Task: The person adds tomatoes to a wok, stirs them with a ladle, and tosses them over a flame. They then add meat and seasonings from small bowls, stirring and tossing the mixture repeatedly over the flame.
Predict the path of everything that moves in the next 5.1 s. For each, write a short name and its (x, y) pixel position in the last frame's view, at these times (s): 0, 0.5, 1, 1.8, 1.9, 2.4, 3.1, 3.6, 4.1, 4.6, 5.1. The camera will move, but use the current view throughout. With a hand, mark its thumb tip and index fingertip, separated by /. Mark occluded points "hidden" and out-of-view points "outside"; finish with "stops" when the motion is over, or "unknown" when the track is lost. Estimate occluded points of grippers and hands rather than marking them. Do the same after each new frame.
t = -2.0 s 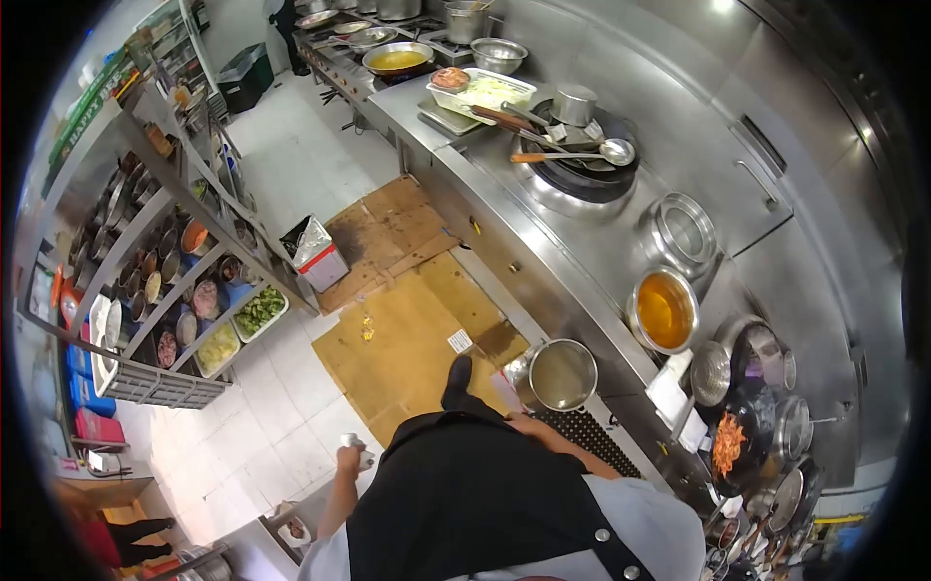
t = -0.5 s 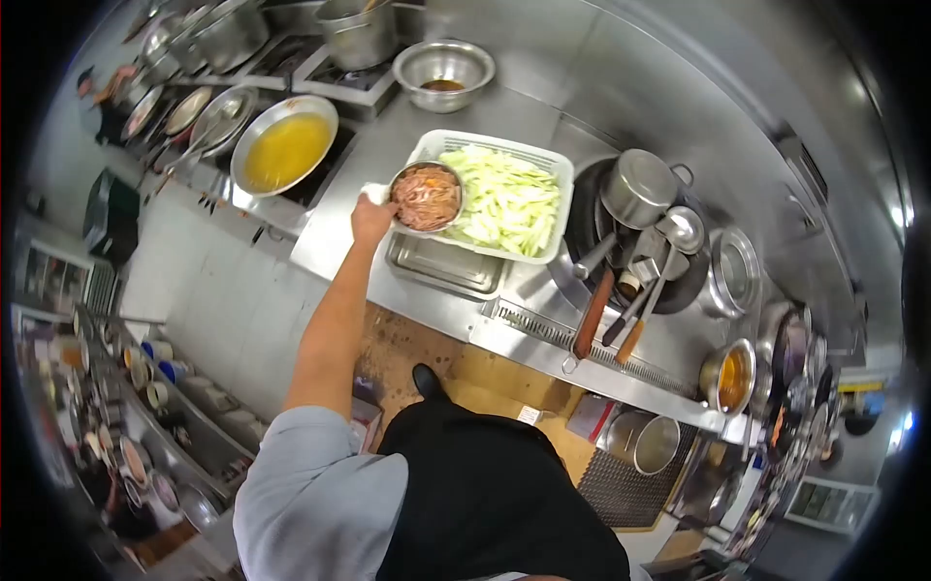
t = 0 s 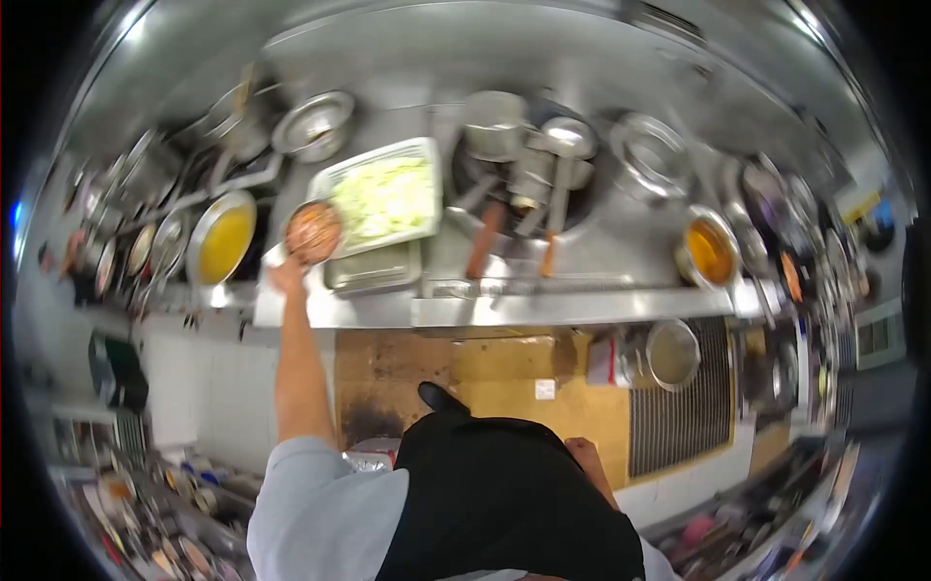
small steel bowl: (313, 232) (557, 438) (746, 375) (824, 253) (828, 252) (830, 252) (840, 302) (810, 521) hidden hidden hidden
folded white cloth: (275, 257) (430, 402) (697, 346) (832, 254) (837, 254) (827, 238) (836, 282) (805, 466) (789, 432) (767, 397) (785, 356)
pile of meat strips: (313, 232) (462, 379) (683, 353) (791, 271) (789, 279) stops
left hand: (296, 249)/(287, 258) (454, 396)/(449, 395) (702, 361)/(701, 348) (830, 251)/(833, 248) (835, 250)/(838, 247) (825, 238)/(830, 231) (834, 298)/(834, 283) (803, 471)/(803, 468) (757, 418)/(758, 413) (769, 406)/(766, 394) (789, 357)/(785, 354)
right hand: (566, 438)/(566, 442) (606, 538)/(600, 545) (673, 497)/(667, 499) (734, 466)/(729, 467) (746, 459)/(741, 461) (790, 409)/(785, 411) (819, 386)/(813, 386) (782, 536)/(777, 537) outside (763, 475)/(759, 472) (823, 381)/(820, 380)

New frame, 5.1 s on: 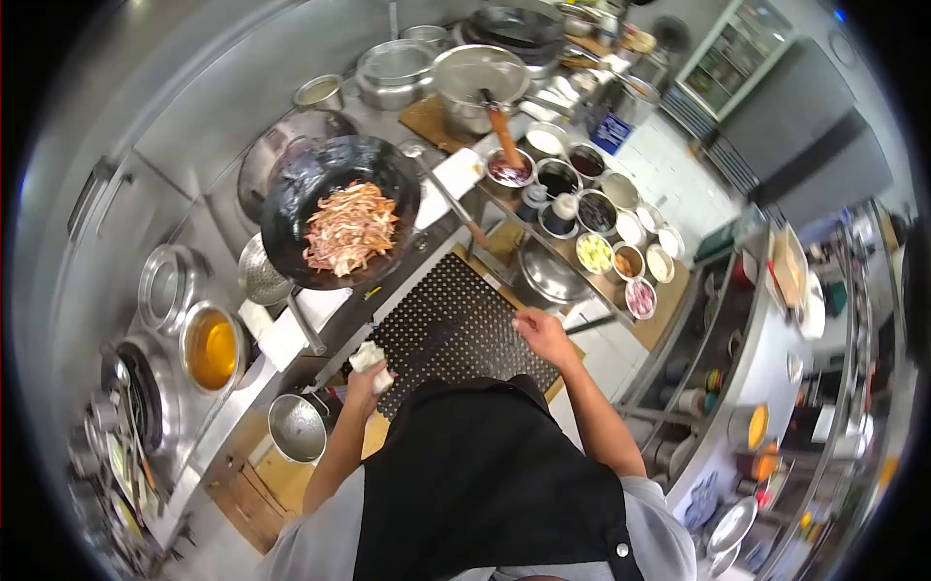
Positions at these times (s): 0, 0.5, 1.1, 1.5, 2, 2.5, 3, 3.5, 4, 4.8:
folded white cloth: (371, 363) (378, 279) (314, 216) (294, 208) (290, 209) (292, 208) (294, 226) (288, 219) (284, 209) (295, 311)
black wok: (342, 212) (341, 211) (297, 164) (286, 162) (287, 158) (285, 156) (286, 162) (285, 163) (279, 155) (277, 151)
long steel ladle with wooden grip: (444, 196) (435, 165) (337, 135) (296, 155) (321, 141) (312, 131) (317, 159) (318, 165) (309, 142) (312, 159)
pile of meat strips: (351, 228) (349, 228) (300, 179) (278, 165) (287, 155) (287, 163) (283, 157) (283, 164) (283, 170) (281, 158)
left hand: (382, 359)/(381, 353) (362, 266)/(382, 266) (315, 204)/(318, 207) (296, 198)/(301, 200) (293, 198)/(298, 202) (295, 197)/(300, 200) (298, 218)/(300, 218) (296, 213)/(293, 218) (282, 199)/(293, 200) (296, 301)/(298, 301)
right hand: (517, 321)/(519, 314) (454, 216)/(460, 212) (383, 159)/(369, 147) (352, 178)/(341, 167) (361, 167)/(348, 152) (342, 154)/(333, 145) (367, 183)/(356, 171) (369, 186)/(361, 175) (342, 170)/(338, 152) (344, 182)/(338, 171)

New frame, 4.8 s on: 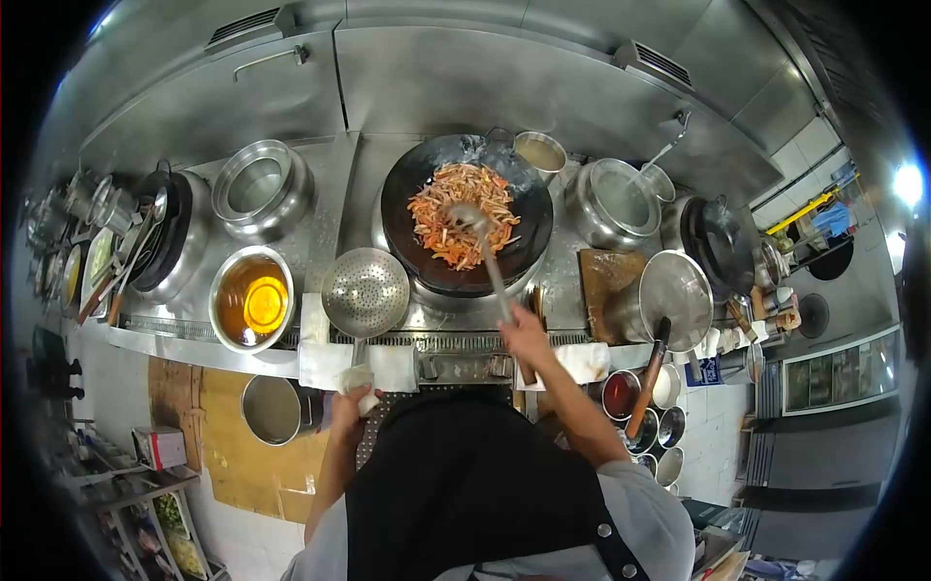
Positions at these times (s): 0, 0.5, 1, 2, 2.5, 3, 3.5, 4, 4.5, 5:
folded white cloth: (359, 386) (410, 338) (435, 292) (436, 283) (443, 413) (607, 498) (620, 508) (605, 551) stops
black wok: (467, 215) (467, 215) (467, 223) (473, 222) (476, 322) (486, 325) stops
long steel ladle with wooden grip: (495, 276) (506, 275) (510, 341) (545, 315) (615, 440) (609, 514) (615, 512) (601, 553) stops
pile of meat strips: (463, 214) (465, 216) (464, 228) (457, 227) (456, 326) (463, 334) stops
left hand: (368, 381)/(369, 377) (410, 318)/(424, 324) (449, 284)/(452, 288) (448, 271)/(450, 276) (450, 397)/(452, 402) (622, 491)/(620, 485) (627, 514)/(621, 500) (610, 555)/(601, 553) stops
right hand: (501, 318)/(503, 295) (512, 331)/(512, 306) (539, 395)/(538, 363) (535, 385)/(531, 367) (604, 504)/(595, 483) (608, 550)/(593, 539) (660, 540)/(659, 540) (647, 563)/(646, 558) stops

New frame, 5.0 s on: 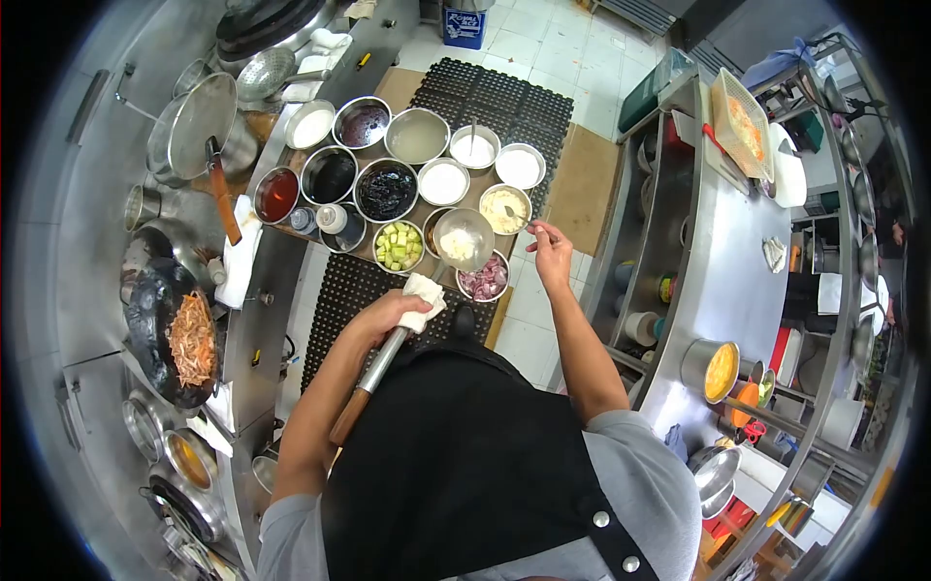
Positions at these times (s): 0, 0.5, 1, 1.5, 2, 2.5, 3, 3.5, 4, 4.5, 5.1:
folded white cloth: (422, 301) (414, 298) (402, 309) (383, 294) (340, 296) (337, 279) (339, 276) (323, 262) (363, 288) (369, 336) (372, 348)
long steel ladle with wooden grip: (413, 314) (404, 312) (394, 321) (377, 304) (336, 301) (332, 290) (335, 283) (319, 269) (360, 291) (367, 339) (369, 351)
small metal spoon: (519, 218) (525, 227) (515, 225) (516, 220) (443, 184) (458, 189) (444, 177) (454, 179) (549, 185) (540, 180) (537, 176)
left hand: (429, 301)/(429, 308) (422, 298)/(423, 303) (408, 310)/(412, 312) (387, 296)/(393, 300) (344, 299)/(354, 298) (341, 281)/(352, 283) (341, 278)/(351, 281) (327, 264)/(337, 265) (364, 286)/(373, 289) (372, 336)/(383, 327) (371, 350)/(382, 340)
right hand: (539, 224)/(535, 218) (553, 231)/(546, 225) (538, 226)/(533, 222) (546, 223)/(539, 219) (468, 186)/(464, 186) (495, 193)/(485, 191) (472, 184)/(468, 184) (490, 188)/(481, 185) (573, 199)/(569, 194) (564, 187)/(558, 184) (560, 183)/(555, 179)

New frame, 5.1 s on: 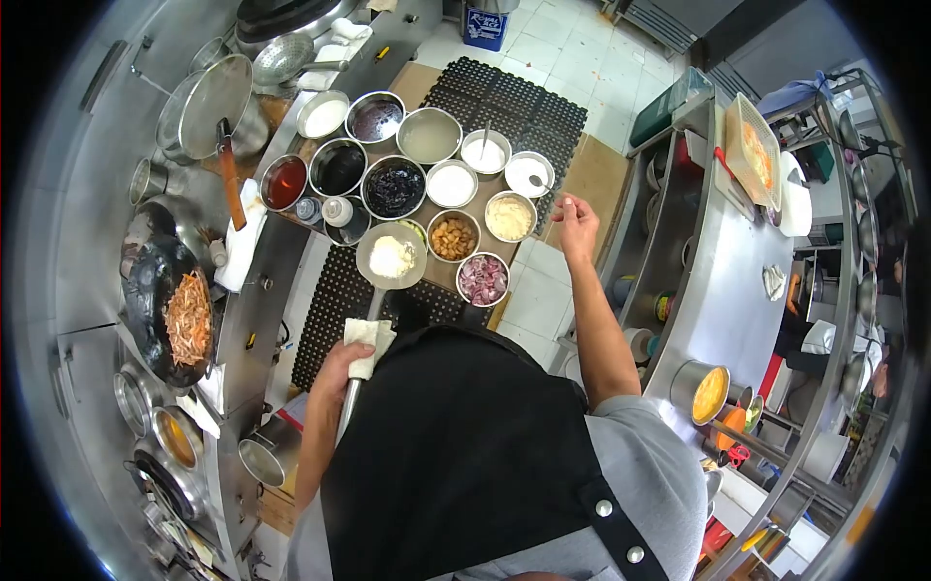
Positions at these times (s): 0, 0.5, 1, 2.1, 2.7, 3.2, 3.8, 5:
folded white cloth: (368, 344) (375, 337) (397, 307) (410, 298) (427, 282) (275, 238) (250, 405) (216, 373)
long steel ladle with wooden grip: (365, 347) (372, 340) (391, 316) (404, 309) (417, 299) (283, 273) (216, 336) (410, 247)
small metal spoon: (545, 187) (540, 191) (539, 195) (532, 192) (537, 197) (496, 217) stops
left hand: (367, 346)/(379, 336) (376, 338)/(385, 327) (401, 308)/(408, 309) (413, 299)/(420, 305) (429, 283)/(435, 290) (275, 242)/(291, 236) (241, 394)/(250, 389) (206, 359)/(212, 357)
right hand: (567, 196)/(563, 191) (561, 195)/(556, 193) (559, 195)/(553, 193) (555, 189)/(549, 188) (571, 209)/(567, 203) (331, 273)/(332, 260) (245, 352)/(234, 332) (415, 288)/(418, 269)

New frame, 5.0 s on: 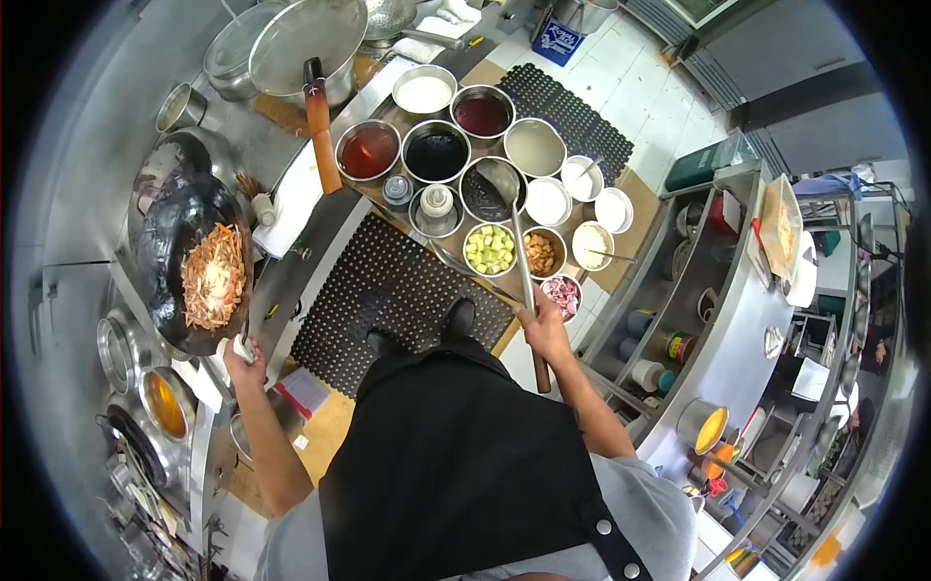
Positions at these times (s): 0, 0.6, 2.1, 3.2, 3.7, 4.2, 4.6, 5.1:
folded white cloth: (243, 349) (240, 347) (167, 287) (165, 290) (159, 308) (160, 297) (167, 287) (299, 355)
black wok: (196, 264) (194, 263) (143, 232) (140, 245) (130, 254) (133, 246) (141, 238) (156, 222)
long steel ladle with wooden grip: (521, 261) (523, 267) (155, 217) (172, 277) (168, 288) (146, 231) (182, 242) (400, 173)
pile of meat strips: (212, 276) (214, 277) (148, 239) (140, 255) (137, 256) (135, 257) (145, 245) (158, 231)
left hand: (233, 331)/(241, 330) (233, 331)/(241, 329) (164, 278)/(169, 276) (163, 283)/(168, 280) (157, 301)/(160, 300) (158, 289)/(162, 288) (159, 277)/(166, 276) (303, 353)/(303, 348)
right hand: (520, 303)/(524, 285) (532, 302)/(519, 291) (175, 241)/(168, 215) (193, 288)/(181, 261) (189, 302)/(180, 275) (180, 272)/(169, 241) (204, 258)/(199, 238) (411, 237)/(407, 204)

